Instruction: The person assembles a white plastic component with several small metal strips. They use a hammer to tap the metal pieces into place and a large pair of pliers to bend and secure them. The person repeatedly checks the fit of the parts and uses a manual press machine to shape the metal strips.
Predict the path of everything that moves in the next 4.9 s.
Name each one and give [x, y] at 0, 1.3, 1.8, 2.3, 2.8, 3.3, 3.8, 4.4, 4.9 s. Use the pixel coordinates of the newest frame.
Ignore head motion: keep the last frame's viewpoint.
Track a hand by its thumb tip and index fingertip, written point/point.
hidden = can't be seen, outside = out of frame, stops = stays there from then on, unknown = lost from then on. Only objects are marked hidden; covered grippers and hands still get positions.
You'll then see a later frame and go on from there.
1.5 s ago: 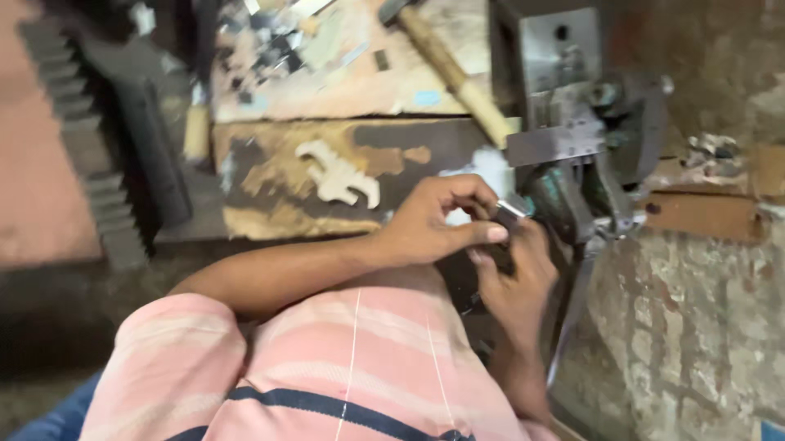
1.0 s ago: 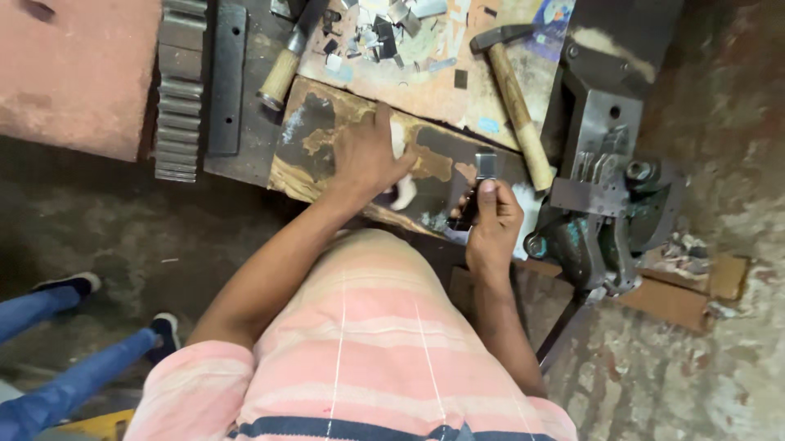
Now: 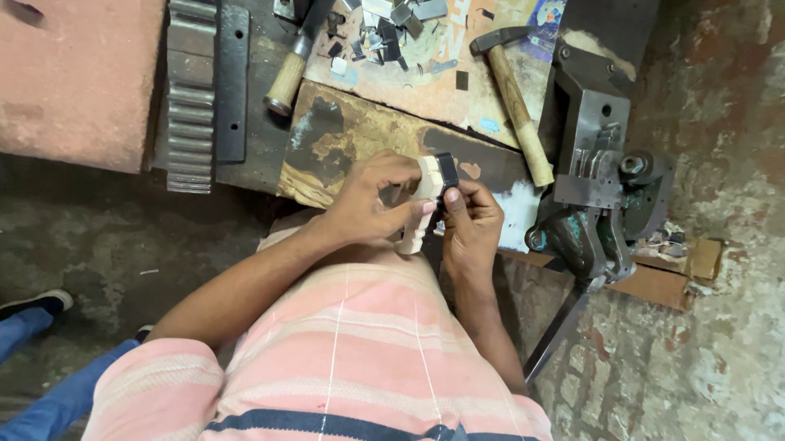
white notched cutout piece: [422, 202] [424, 195] [329, 173] [328, 215] stops
bent dark metal strip: [446, 190] [435, 182] [460, 187] [542, 173] [610, 162] [607, 162] [609, 161] hidden hidden
steel lever handle of bending press: [554, 333] [554, 333] [554, 333] [557, 340] [528, 391] [505, 367] [521, 388] [507, 365] [606, 338]
left hand: [428, 210]/[425, 182] [422, 215]/[411, 188] [423, 185]/[412, 145] [618, 179]/[650, 180] [605, 161]/[619, 157] [599, 156]/[612, 157] [602, 149]/[613, 154] [597, 150]/[597, 151] [639, 231]/[666, 229]
right hand: [452, 191]/[449, 186] [438, 199]/[428, 193] [462, 196]/[464, 185] [531, 338]/[548, 355] [542, 439]/outside [500, 397]/[505, 420] [518, 420]/outside [495, 400]/[505, 415] [592, 345]/[601, 344]

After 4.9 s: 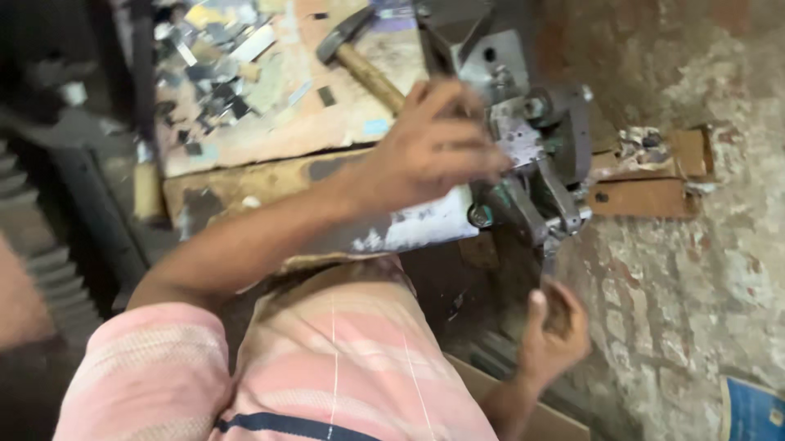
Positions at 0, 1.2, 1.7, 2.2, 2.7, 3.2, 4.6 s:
white notched cutout piece: [251, 203] [246, 222] [254, 241] [269, 236] [279, 233] [288, 250] [217, 216]
bent dark metal strip: hidden [321, 202] [272, 225] [277, 229] [279, 229] [298, 235] hidden
steel lever handle of bending press: [548, 279] [453, 323] [453, 323] [453, 323] [453, 323] [453, 323] [537, 279]
left hand: [491, 171]/[505, 162] [251, 218]/[229, 200] [256, 249]/[234, 214] [243, 233]/[238, 211] [257, 236]/[246, 222] [268, 281]/[236, 277] [503, 66]/[527, 51]
right hand: [540, 291]/[558, 282] [321, 165]/[319, 178] [280, 216]/[269, 214] [279, 219]/[275, 213] [279, 217]/[281, 217] [307, 252]/[304, 230] [522, 309]/[542, 318]

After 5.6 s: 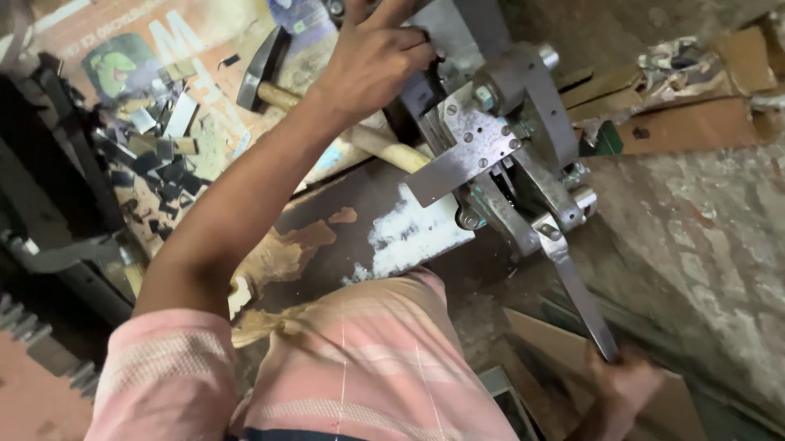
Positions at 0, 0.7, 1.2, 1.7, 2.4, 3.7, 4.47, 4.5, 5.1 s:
white notched cutout piece: [239, 294] [239, 294] [239, 294] [229, 275] [252, 293] [266, 273] [265, 289] [265, 287] [272, 260]
bent dark metal strip: [434, 71] [362, 197] [303, 299] [249, 305] [219, 318] [200, 321] [228, 296] [228, 294] [230, 276]
steel lever handle of bending press: [583, 303] [579, 285] [494, 335] stops
left hand: [415, 60]/[421, 55] [419, 58]/[434, 48] [277, 335]/[275, 309] [203, 323]/[167, 302] [194, 365]/[177, 350] [178, 366]/[175, 343] [160, 406]/[125, 403] [160, 406]/[124, 404] [178, 383]/[159, 371]
right hand: [590, 335]/[610, 348] [582, 325]/[602, 334] [321, 297]/[333, 279] [243, 293]/[240, 283] [215, 323]/[213, 299] [195, 334]/[199, 303] [233, 316]/[224, 273] [234, 314]/[224, 271] [240, 285]/[233, 276]

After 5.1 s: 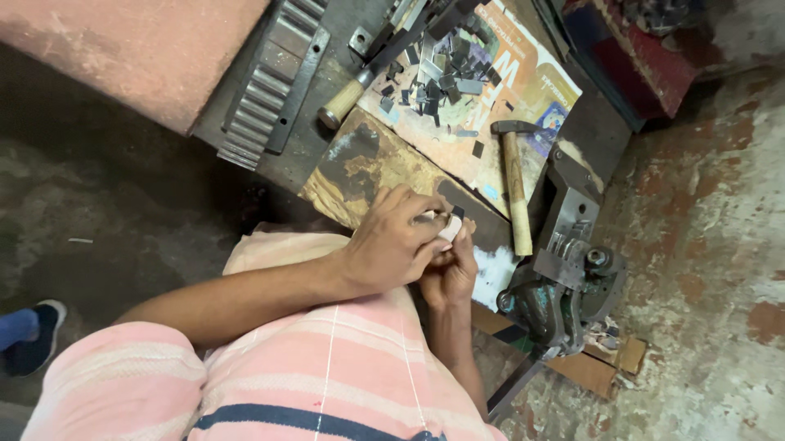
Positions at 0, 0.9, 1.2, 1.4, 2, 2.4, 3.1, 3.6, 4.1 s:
white notched cutout piece: [448, 229] [325, 168] [325, 168] [325, 168] [325, 168] [325, 168] [325, 168] [365, 187] [253, 192]
bent dark metal strip: [457, 218] [534, 259] [602, 270] [599, 260] [574, 253] [574, 251] [532, 256] [419, 259] [182, 206]
steel lever handle of bending press: [513, 386] [513, 386] [506, 395] [441, 415] [439, 429] [441, 429] [591, 391] hidden hidden
left hand: [439, 249]/[441, 230] [530, 280]/[534, 264] [595, 264]/[609, 264] [599, 258]/[606, 257] [577, 240]/[577, 242] [576, 239]/[573, 241] [474, 207]/[478, 164] [360, 208]/[341, 163] [109, 202]/[101, 149]
right hand: [460, 230]/[451, 218] [520, 273]/[535, 281] [495, 395]/[516, 410] outside outside outside [523, 257]/[525, 248] [430, 230]/[415, 224] [174, 172]/[181, 188]

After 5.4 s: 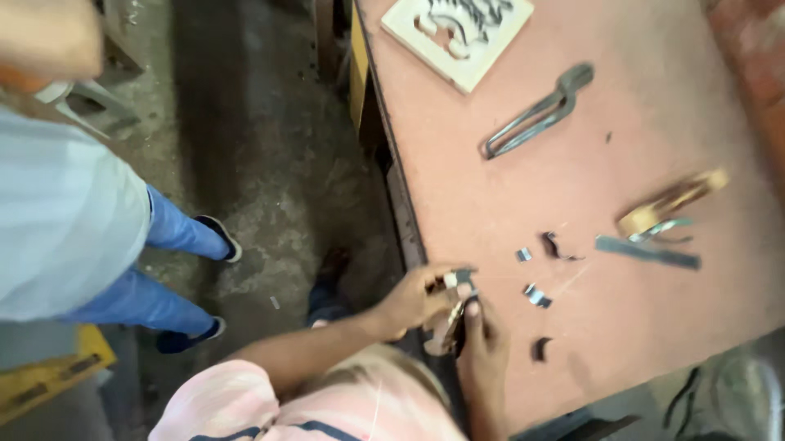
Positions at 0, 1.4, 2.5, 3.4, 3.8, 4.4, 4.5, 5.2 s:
white notched cutout piece: [444, 312] [416, 276] [445, 261] [450, 306] [460, 318] [487, 319] [494, 319] [502, 314]
bent dark metal strip: [459, 312] [448, 250] [464, 249] [469, 308] [482, 307] [507, 302] [514, 304] [522, 324]
left hand: [461, 293]/[470, 270] [439, 233]/[446, 209] [467, 252]/[467, 213] [441, 280]/[457, 261] [468, 277]/[481, 258] [503, 294]/[504, 297] [506, 304]/[511, 299] [508, 310]/[500, 301]
right hand: [473, 304]/[458, 310] [456, 254]/[453, 238] [456, 275]/[460, 254] [451, 321]/[463, 285] [471, 314]/[469, 305] [521, 306]/[501, 307] [529, 309]/[505, 311] [530, 333]/[522, 315]

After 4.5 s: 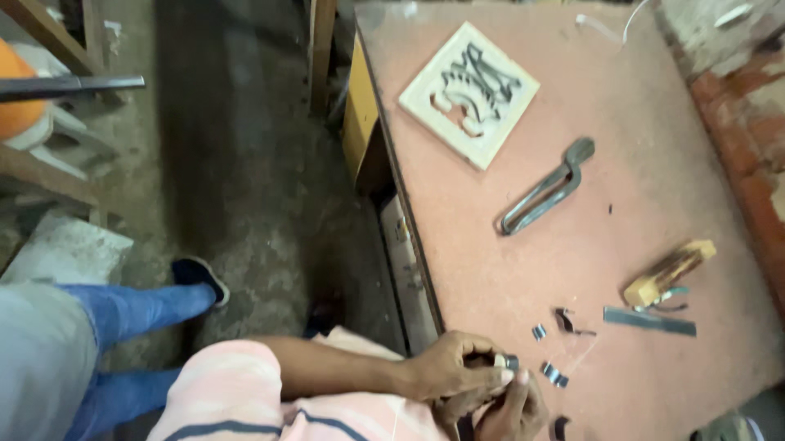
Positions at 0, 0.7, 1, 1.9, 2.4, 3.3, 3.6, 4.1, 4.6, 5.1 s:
white notched cutout piece: [488, 377] [497, 372] [493, 375] [474, 366] [485, 361] [486, 330] [483, 325] [475, 346] [466, 337] [462, 321]
bent dark metal strip: [509, 369] [517, 387] [510, 381] [493, 371] [504, 370] [498, 332] [497, 328] [494, 342] [484, 333] [476, 312]
left hand: [503, 377]/[506, 368] [505, 386]/[497, 373] [501, 390]/[494, 366] [485, 374]/[495, 364] [494, 371]/[493, 362] [486, 342]/[481, 324] [481, 338]/[484, 305] [489, 348]/[491, 328] [484, 331]/[493, 319] [441, 279]/[446, 277]
right hand: [523, 374]/[500, 376] [525, 398]/[516, 377] [516, 390]/[510, 371] [500, 379]/[492, 361] [511, 377]/[502, 364] [501, 342]/[501, 323] [501, 340]/[495, 321] [498, 351]/[483, 335] [488, 340]/[482, 323] [469, 359]/[498, 329]

